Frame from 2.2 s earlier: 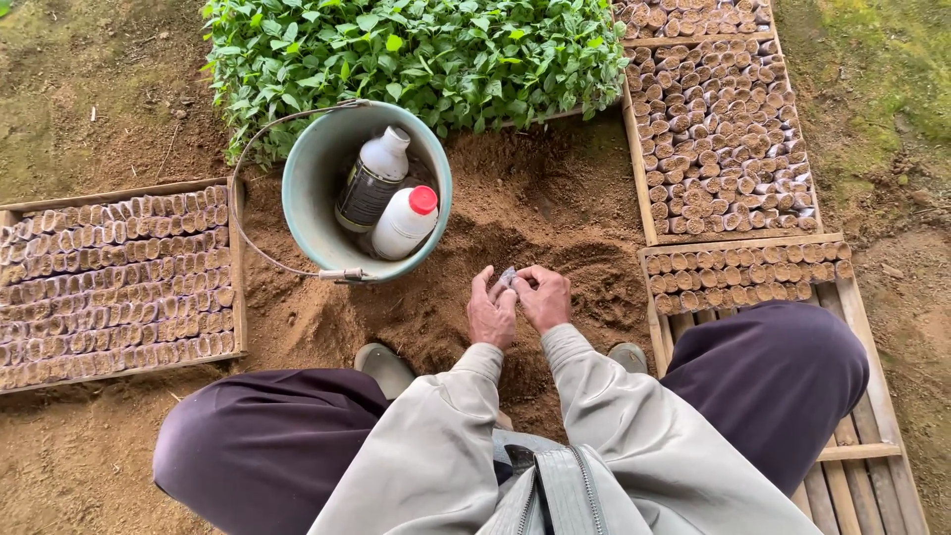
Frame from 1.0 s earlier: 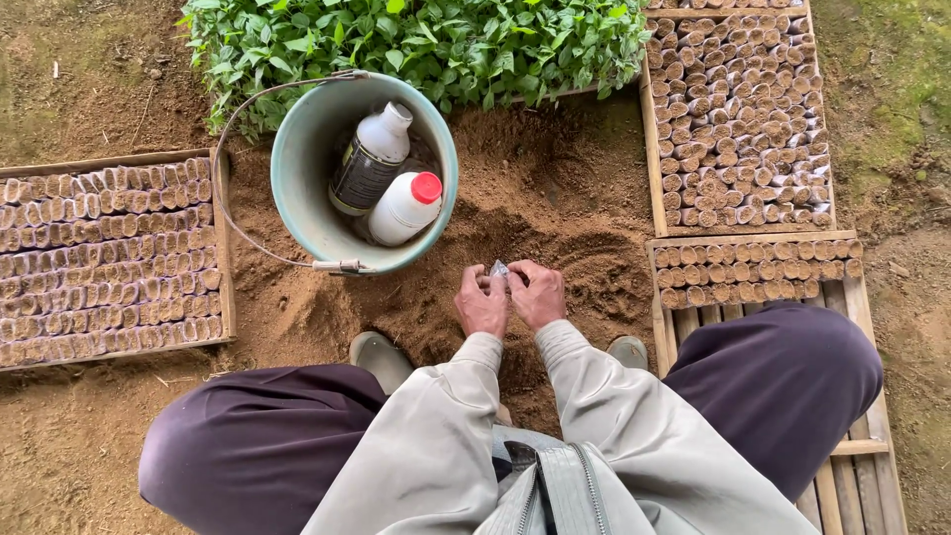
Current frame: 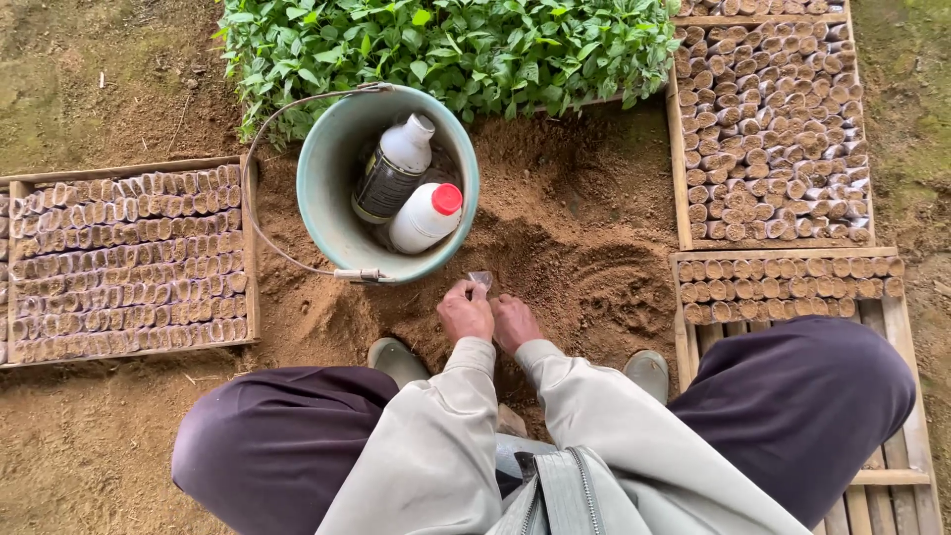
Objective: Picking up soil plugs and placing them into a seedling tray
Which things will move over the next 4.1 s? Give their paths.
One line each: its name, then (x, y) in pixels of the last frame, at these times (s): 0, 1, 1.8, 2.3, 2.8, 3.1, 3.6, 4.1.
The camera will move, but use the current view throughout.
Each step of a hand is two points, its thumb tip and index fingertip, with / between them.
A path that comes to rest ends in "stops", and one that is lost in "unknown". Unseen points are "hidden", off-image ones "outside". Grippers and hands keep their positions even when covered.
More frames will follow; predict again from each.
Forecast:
small plastic soil plug sleeve: (480, 282) (504, 282) (511, 283) (519, 284) (517, 291) (512, 286) (513, 284) (491, 288)
left hand: (479, 289)/(481, 292) (507, 292)/(511, 290) (511, 289)/(510, 285) (518, 287)/(514, 283) (512, 282)/(516, 280) (500, 277)/(502, 274) (501, 276)/(502, 272) (479, 279)/(484, 271)
right hand: (499, 316)/(494, 309) (527, 283)/(521, 273) (534, 286)/(530, 276) (530, 283)/(532, 279) (528, 287)/(530, 286) (531, 295)/(526, 283) (518, 299)/(519, 296) (526, 279)/(527, 280)

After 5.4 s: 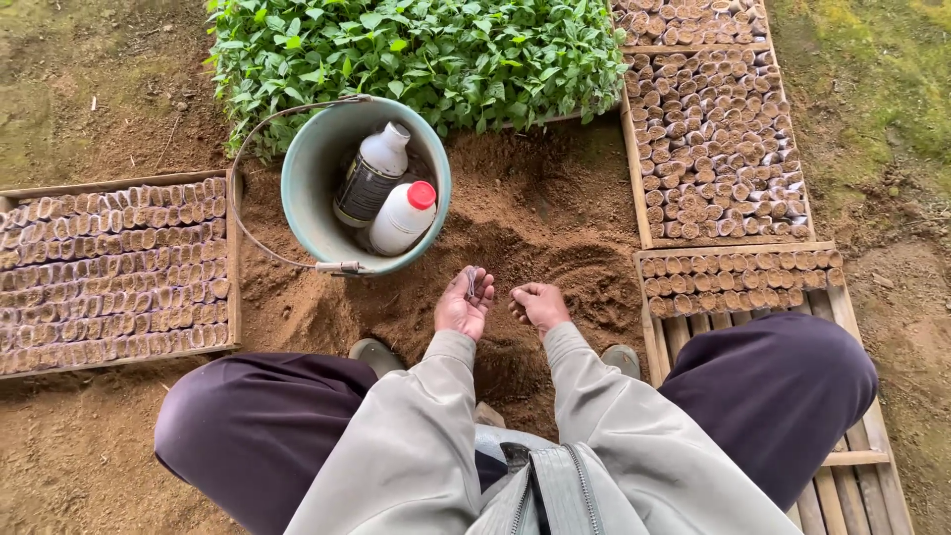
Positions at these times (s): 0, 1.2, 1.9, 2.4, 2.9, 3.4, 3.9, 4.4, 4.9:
right hand: (515, 289)/(512, 292) (501, 273)/(500, 274) (500, 279)/(499, 280) (494, 288)/(501, 301) (502, 284)/(505, 291) (504, 275)/(502, 277) stops

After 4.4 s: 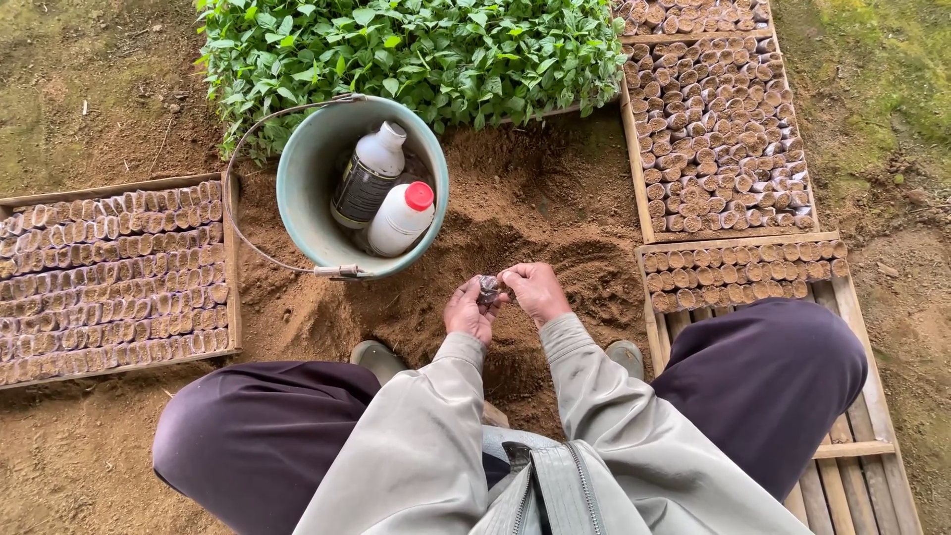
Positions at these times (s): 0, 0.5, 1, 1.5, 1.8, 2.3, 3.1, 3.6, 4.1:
small plastic soil plug sleeve: (489, 288) (488, 288) (488, 292) (496, 295) (484, 301) (483, 282) (470, 279) (473, 280) (480, 280)
left hand: (473, 279)/(475, 280) (473, 280)/(474, 281) (472, 283)/(473, 286) (483, 293)/(485, 295) (478, 286)/(484, 280) (466, 275)/(476, 264) (452, 271)/(460, 263) (457, 272)/(461, 265) (466, 272)/(469, 265)
right hand: (508, 276)/(501, 275) (506, 278)/(498, 277) (504, 287)/(501, 280) (498, 289)/(497, 290) (486, 295)/(486, 297) (508, 267)/(512, 253) (495, 300)/(493, 297) (483, 276)/(491, 280) (486, 285)/(496, 284)

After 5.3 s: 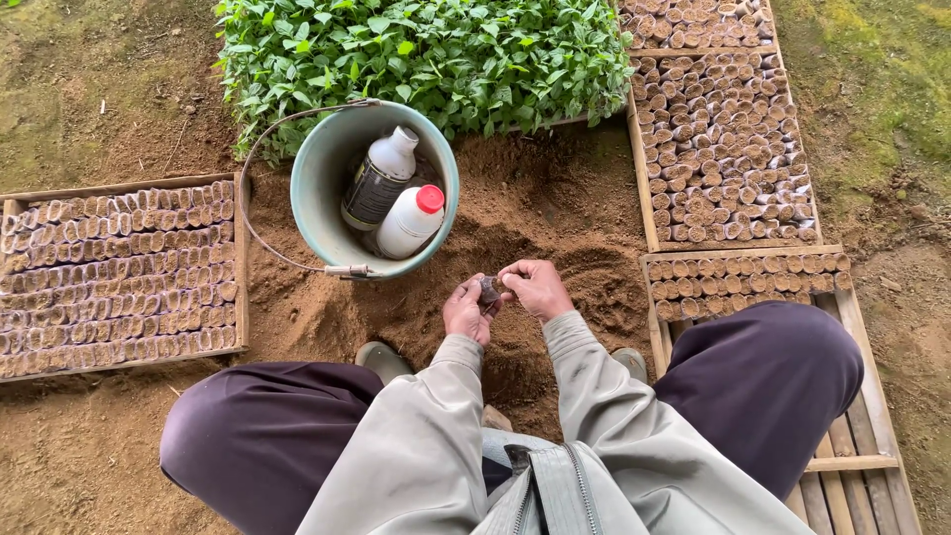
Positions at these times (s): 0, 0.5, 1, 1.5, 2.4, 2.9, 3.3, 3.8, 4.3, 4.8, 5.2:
small plastic soil plug sleeve: (489, 290) (491, 289) (489, 293) (493, 301) (484, 277) (479, 275) (478, 268) (482, 273) stops
left hand: (473, 280)/(478, 276) (474, 279)/(478, 274) (473, 283)/(479, 281) (477, 292)/(486, 290) (467, 271)/(478, 262) (468, 272)/(476, 264) (462, 264)/(477, 256) (465, 268)/(473, 253) (464, 273)/(470, 259) (470, 274)/(473, 260) (472, 273)/(474, 259)
right hand: (507, 278)/(501, 275) (508, 279)/(499, 275) (506, 282)/(497, 277) (496, 291)/(495, 290) (501, 287)/(481, 280) (512, 254)/(509, 249) (487, 312)/(484, 280) (498, 311)/(498, 305) (508, 264)/(499, 261) stops

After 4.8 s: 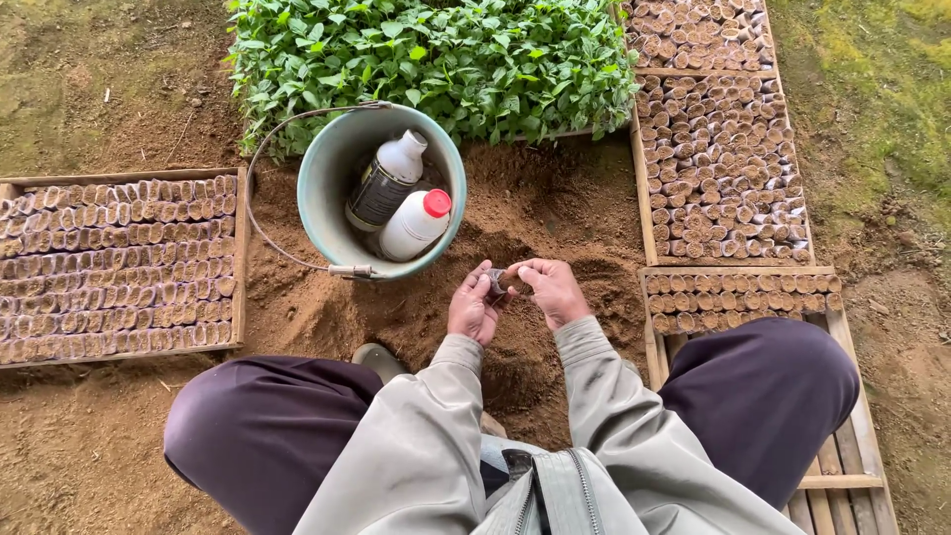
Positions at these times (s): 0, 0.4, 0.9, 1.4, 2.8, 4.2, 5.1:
right hand: (522, 270)/(511, 268) (524, 271)/(512, 269) (521, 270)/(510, 263) (523, 289)/(502, 275) (509, 264)/(501, 258) (497, 264)/(501, 262) (487, 268)/(501, 267)

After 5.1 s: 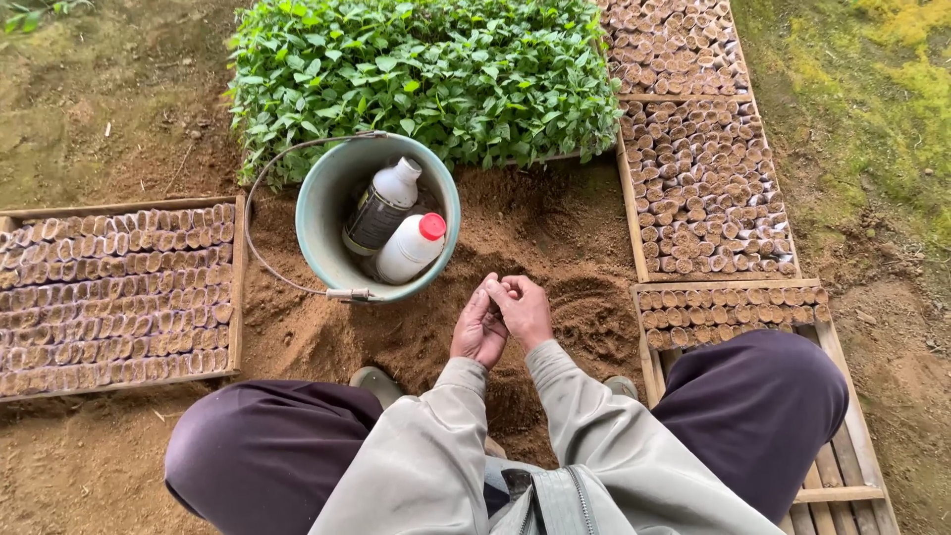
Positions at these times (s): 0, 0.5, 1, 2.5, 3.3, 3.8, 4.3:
small plastic soil plug sleeve: (495, 297) (494, 298) (495, 294) (595, 297) (797, 347) (802, 336) (805, 340)
left hand: (484, 292)/(490, 276) (482, 292)/(484, 273) (483, 288)/(484, 269) (574, 276)/(597, 291) (595, 382)/(575, 338) (579, 392)/(564, 351) (577, 393)/(564, 352)
right hand: (484, 286)/(497, 284) (491, 274)/(495, 273) (491, 282)/(500, 280) (627, 285)/(630, 287) (810, 348)/(811, 349) (806, 335)/(808, 333) (802, 333)/(806, 331)

